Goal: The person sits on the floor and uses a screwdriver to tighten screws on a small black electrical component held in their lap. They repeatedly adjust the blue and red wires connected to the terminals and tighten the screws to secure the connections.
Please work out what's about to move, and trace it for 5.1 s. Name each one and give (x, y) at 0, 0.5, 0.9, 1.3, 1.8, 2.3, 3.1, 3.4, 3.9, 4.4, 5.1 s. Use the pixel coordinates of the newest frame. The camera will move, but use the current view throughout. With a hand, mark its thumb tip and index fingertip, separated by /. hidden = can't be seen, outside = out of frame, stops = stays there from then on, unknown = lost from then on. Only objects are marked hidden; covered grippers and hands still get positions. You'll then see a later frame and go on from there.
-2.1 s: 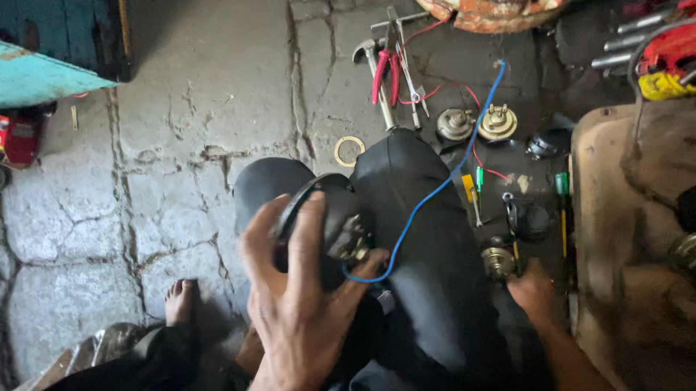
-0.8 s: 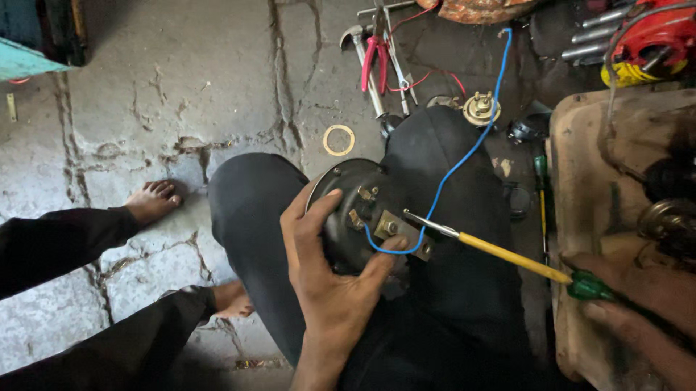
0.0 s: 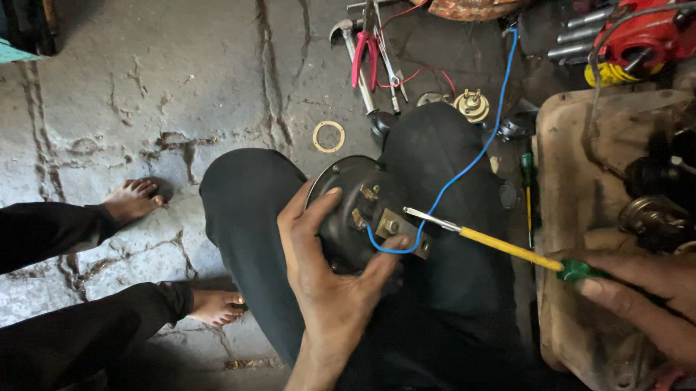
round black horn with blue wire: (357, 212) (361, 212) (365, 212) (369, 209) (371, 212) (367, 210) (252, 232) (242, 226) (345, 199) (358, 181) (349, 189)
long yellow screwdriver with green handle: (511, 249) (524, 235) (537, 233) (539, 243) (533, 240) (524, 238) (473, 237) (458, 253) stops
thin red wire: (444, 73) (444, 73) (444, 73) (444, 73) (444, 73) (444, 73) (444, 73) (444, 73) (442, 74) (471, 75) (392, 54)
left hand: (403, 242)/(330, 194) (403, 240)/(335, 193) (409, 239)/(346, 192) (412, 236)/(355, 190) (410, 239)/(350, 191) (402, 236)/(348, 189) (250, 220)/(209, 178) (272, 235)/(226, 185) (379, 245)/(328, 183) (403, 230)/(350, 159) (389, 222)/(359, 194)
right hand: (584, 308)/(571, 267) (591, 295)/(574, 256) (594, 278)/(575, 244) (595, 299)/(577, 265) (590, 277)/(569, 247) (583, 281)/(561, 251) (493, 245)/(498, 242) (477, 166)/(473, 162) (480, 132)/(483, 136) (546, 113)/(533, 105) (433, 192)/(429, 168)

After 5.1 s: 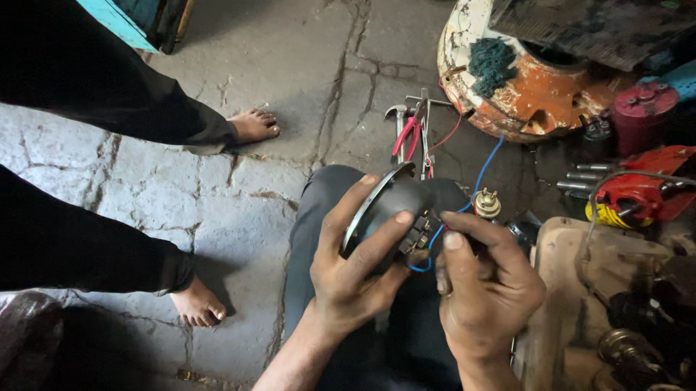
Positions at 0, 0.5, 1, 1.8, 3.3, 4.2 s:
round black horn with blue wire: (391, 214) (403, 220) (403, 218) (404, 217) (357, 220) (380, 223)
long yellow screwdriver with green handle: (443, 329) (443, 329) (443, 329) (443, 329) (443, 329) (516, 329)
thin red wire: (448, 136) (456, 151) (455, 146) (452, 150) (479, 181) (479, 181)
left hand: (410, 253)/(403, 215) (421, 257)/(419, 226) (419, 255)/(420, 225) (421, 253)/(422, 225) (364, 265)/(351, 217) (408, 260)/(394, 204)
right hand: (450, 240)/(453, 221) (463, 246)/(462, 230) (461, 248)/(460, 231) (461, 247)/(460, 230) (459, 341)/(461, 348) outside/(519, 382)

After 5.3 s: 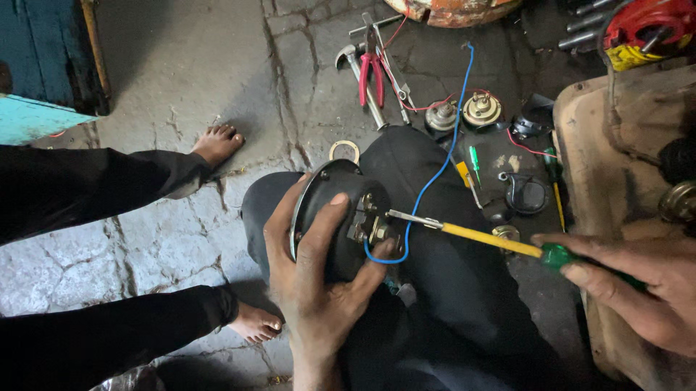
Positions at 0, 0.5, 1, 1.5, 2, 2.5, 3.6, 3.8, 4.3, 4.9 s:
right hand: (559, 272)/(536, 242) (564, 268)/(540, 239) (576, 271)/(552, 246) (568, 273)/(546, 246) (565, 264)/(551, 243) (556, 279)/(536, 227) (562, 281)/(548, 252) (553, 270)/(544, 238) (562, 291)/(548, 259) (552, 280)/(535, 249)

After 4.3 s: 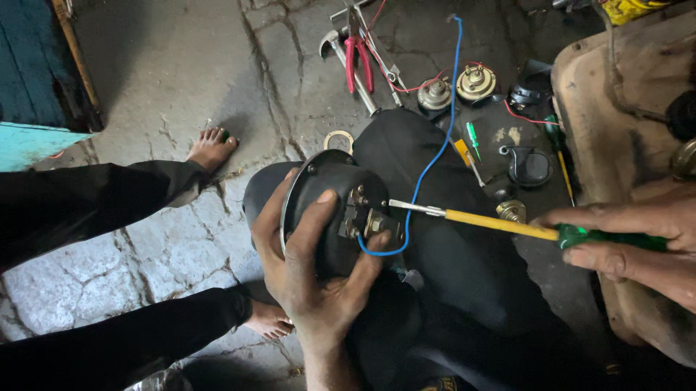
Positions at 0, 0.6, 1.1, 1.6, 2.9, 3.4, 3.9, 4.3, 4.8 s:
round black horn with blue wire: (334, 210) (335, 209) (335, 208) (334, 208) (318, 221) (311, 218) (304, 216) (330, 213) (344, 203)
long yellow screwdriver with green handle: (500, 225) (494, 226) (497, 218) (499, 219) (512, 155) (551, 109) (549, 103) outside (559, 106)
thin red wire: (440, 74) (440, 74) (440, 74) (440, 74) (440, 74) (440, 74) (470, 65) (539, 78) (421, 56)
left hand: (383, 235)/(327, 195) (389, 230)/(329, 194) (387, 232)/(327, 193) (387, 229)/(329, 192) (359, 244)/(302, 205) unknown
right hand: (570, 264)/(555, 233) (558, 255)/(539, 225) (569, 247)/(554, 218) (586, 248)/(563, 231) (498, 184)/(495, 184) (539, 134)/(547, 130) (542, 125)/(558, 123) (658, 91)/outside (474, 188)/(465, 173)

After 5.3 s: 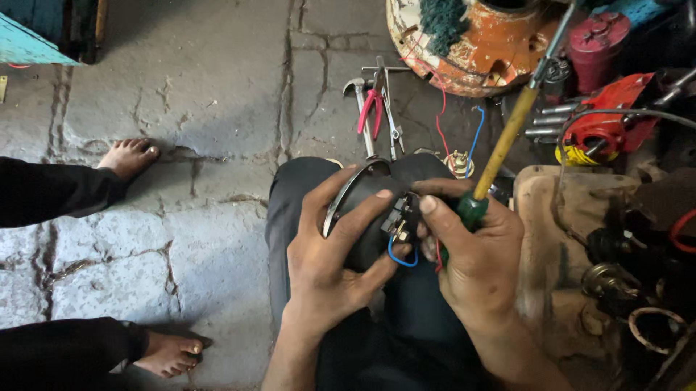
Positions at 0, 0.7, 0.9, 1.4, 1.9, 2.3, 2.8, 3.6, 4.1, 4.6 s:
long yellow screwdriver with green handle: (505, 141) (499, 148) (499, 144) (499, 146) (490, 148) (501, 145) (507, 262) (484, 275) (483, 273) (488, 260)
thin red wire: (440, 130) (410, 115) (406, 116) (407, 116) (403, 116) (403, 122) (445, 140) (510, 201) (526, 194) (483, 178)
right hand: (429, 204)/(424, 188) (424, 205)/(418, 191) (424, 206)/(417, 191) (426, 205)/(417, 192) (421, 207)/(413, 194) (430, 207)/(421, 191) (537, 316)/(539, 274) (533, 322)/(523, 294) (532, 322)/(521, 289) (538, 287)/(519, 272)

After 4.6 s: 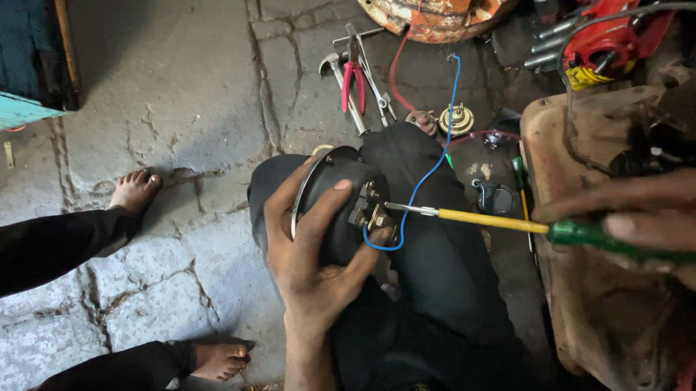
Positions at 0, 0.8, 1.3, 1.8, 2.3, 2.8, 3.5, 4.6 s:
round black horn with blue wire: (340, 203) (341, 208) (335, 210) (326, 215) (338, 212) (346, 206) stops
long yellow screwdriver with green handle: (493, 220) (482, 232) (492, 295) (447, 350) stops
thin red wire: (468, 137) (461, 145) (461, 145) (461, 145) (458, 150) (362, 47) (346, 59) (313, 84)
left hand: (385, 230)/(345, 185) (378, 235)/(346, 190) (375, 235)/(333, 195) (363, 241)/(314, 209) (381, 243)/(339, 199) (391, 234)/(354, 193) (393, 236)/(357, 194) (391, 236)/(352, 192)
right hand: (552, 237)/(532, 224) (560, 264)/(524, 234) (542, 337)/(509, 294) (475, 240)/(458, 223) (460, 240)/(461, 236) (457, 244)/(458, 243) (529, 178)/(527, 174) (413, 196)/(397, 179)

